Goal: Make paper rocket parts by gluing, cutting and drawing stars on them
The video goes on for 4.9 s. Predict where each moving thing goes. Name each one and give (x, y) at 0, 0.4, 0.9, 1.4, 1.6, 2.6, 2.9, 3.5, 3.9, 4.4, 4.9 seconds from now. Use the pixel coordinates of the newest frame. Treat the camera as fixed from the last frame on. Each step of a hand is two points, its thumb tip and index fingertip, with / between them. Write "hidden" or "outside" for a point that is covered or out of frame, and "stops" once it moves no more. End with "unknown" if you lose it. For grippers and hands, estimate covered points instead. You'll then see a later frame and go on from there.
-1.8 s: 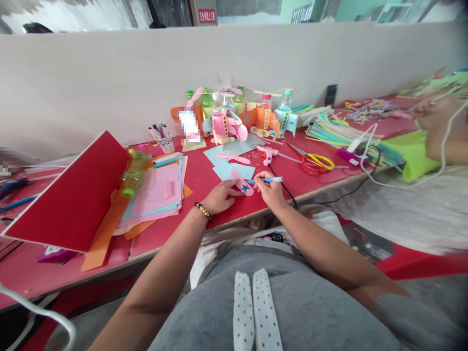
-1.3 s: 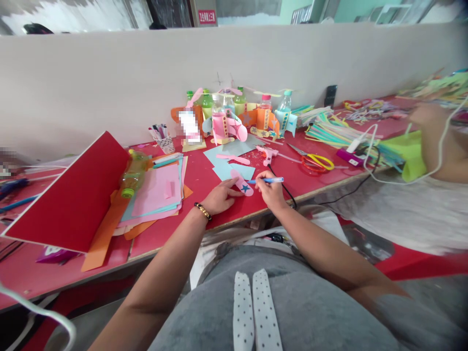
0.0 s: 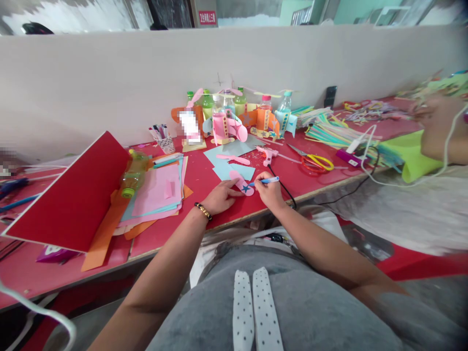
pink paper strip with blue stars: (242, 183) (242, 183) (242, 183) (242, 184) (242, 184) (242, 184) (242, 183) (238, 184) (242, 188) (242, 189) (232, 188)
left hand: (231, 199)/(245, 195) (231, 199)/(245, 195) (231, 199)/(245, 195) (231, 199)/(245, 195) (231, 199)/(245, 195) (230, 199)/(245, 195) (231, 199)/(245, 195) (227, 190)/(237, 191) (224, 185)/(230, 180) (235, 189)/(239, 186) (231, 184)/(227, 182)
right hand: (257, 181)/(257, 184) (256, 181)/(257, 184) (257, 180)/(258, 183) (258, 181)/(258, 184) (257, 180)/(258, 183) (257, 180)/(258, 184) (256, 182)/(257, 185) (262, 172)/(260, 172) (260, 174)/(257, 172) (257, 176)/(255, 173) (257, 176)/(255, 174)

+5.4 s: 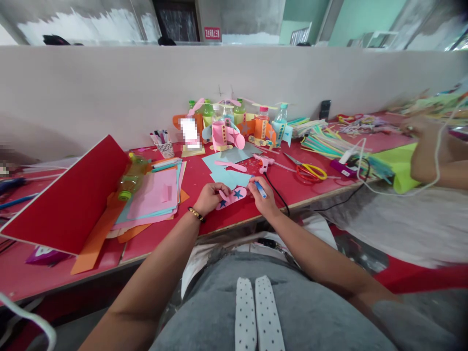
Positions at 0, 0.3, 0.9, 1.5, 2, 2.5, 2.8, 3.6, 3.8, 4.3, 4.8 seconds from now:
pink paper strip with blue stars: (231, 198) (233, 198) (234, 198) (230, 196) (231, 190) (229, 193) (223, 191) (205, 154) (214, 156) (218, 160) (218, 160)
light blue rounded paper piece: (222, 178) (222, 178) (222, 178) (222, 178) (222, 178) (222, 178) (222, 178) (222, 178) (222, 178) (225, 180) (220, 205)
left hand: (228, 197)/(228, 196) (228, 198)/(229, 198) (223, 198)/(229, 199) (222, 190)/(226, 190) (221, 180)/(223, 181) (231, 191)/(226, 194) (220, 186)/(221, 188) (197, 158)/(203, 157) (204, 166)/(209, 163) (219, 168)/(218, 165) (219, 188)/(219, 186)
right hand: (250, 184)/(250, 183) (247, 188)/(249, 184) (249, 193)/(247, 186) (244, 200)/(243, 191) (246, 195)/(248, 187) (246, 194)/(249, 186) (248, 191)/(250, 185) (248, 192)/(249, 186) (249, 191)/(249, 187) (248, 191)/(249, 186) (251, 190)/(253, 183)

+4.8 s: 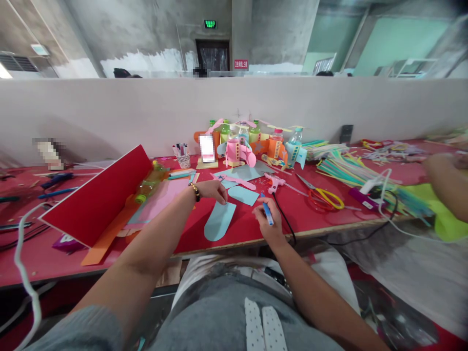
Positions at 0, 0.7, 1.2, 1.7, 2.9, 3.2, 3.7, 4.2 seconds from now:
blue marker pen: (267, 212) (269, 210) (269, 209) (269, 209) (270, 209) (268, 207) (254, 202) (269, 198)
light blue rounded paper piece: (219, 221) (219, 223) (219, 223) (219, 223) (220, 226) (221, 216) (221, 211) (222, 228)
light blue rounded paper piece: (244, 195) (248, 197) (244, 209) (245, 211) (244, 215) (242, 218) (245, 221) (247, 221)
left hand: (224, 203)/(225, 201) (253, 194)/(252, 189) (246, 204)/(250, 194) (245, 211)/(250, 202) (232, 214)/(233, 210) (222, 242)/(227, 225) (238, 235)/(235, 215) (241, 235)/(243, 221)
right hand: (256, 210)/(258, 203) (257, 208)/(261, 200) (258, 209)/(262, 199) (257, 209)/(262, 199) (259, 209)/(264, 200) (258, 211)/(261, 199) (254, 209)/(246, 198) (261, 193)/(256, 193)

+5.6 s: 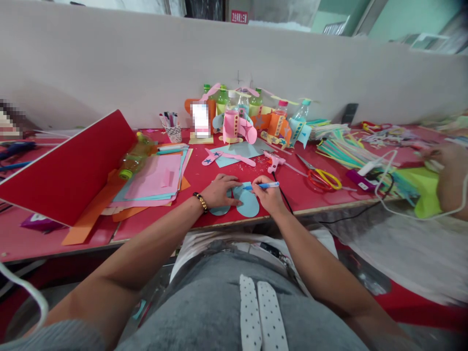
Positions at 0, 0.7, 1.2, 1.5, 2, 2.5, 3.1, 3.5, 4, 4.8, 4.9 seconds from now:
blue marker pen: (262, 185) (261, 191) (264, 188) (263, 186) (260, 187) (264, 189) (271, 192) (264, 190) (256, 192) (265, 190) (267, 189)
right hand: (253, 184)/(254, 187) (252, 190)/(253, 195) (255, 186)/(255, 191) (254, 184)/(255, 187) (253, 185)/(253, 188) (256, 187)/(257, 192) (264, 191)/(265, 197) (254, 188)/(255, 193) (246, 193)/(248, 195) (255, 188)/(257, 194) (257, 187)/(260, 193)

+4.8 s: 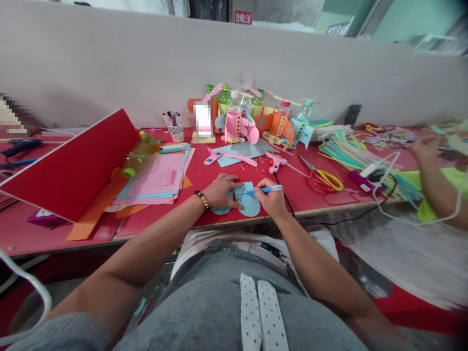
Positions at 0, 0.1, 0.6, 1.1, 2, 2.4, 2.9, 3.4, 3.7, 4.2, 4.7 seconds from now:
blue marker pen: (266, 190) (268, 189) (274, 189) (273, 189) (268, 192) (263, 196) (260, 199) (262, 196) (261, 197) (262, 193) (258, 192)
right hand: (256, 188)/(259, 193) (259, 187)/(261, 192) (266, 186)/(268, 191) (266, 186)/(267, 191) (259, 190)/(261, 196) (253, 195)/(257, 200) (248, 201)/(252, 204) (251, 195)/(255, 199) (250, 196)/(254, 200) (252, 192)/(254, 195) (247, 193)/(249, 195)

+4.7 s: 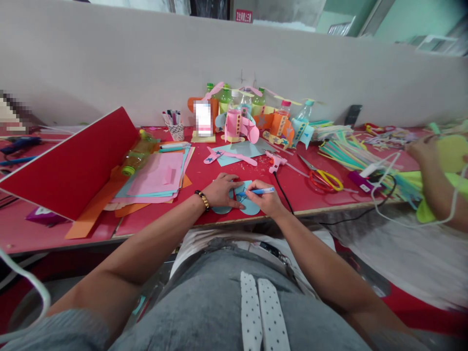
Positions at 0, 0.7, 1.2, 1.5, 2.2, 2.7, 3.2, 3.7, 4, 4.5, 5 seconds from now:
blue marker pen: (258, 191) (267, 192) (274, 194) (279, 195) (278, 195) (279, 195) (275, 194) (264, 195) (264, 197) (269, 183) (267, 184)
right hand: (247, 192)/(248, 194) (256, 191)/(260, 196) (264, 193)/(267, 197) (268, 194)/(271, 199) (267, 192)/(269, 198) (269, 194)/(271, 199) (266, 191)/(267, 196) (254, 193)/(256, 197) (253, 196)/(255, 199) (260, 182)/(260, 183) (258, 184)/(258, 186)

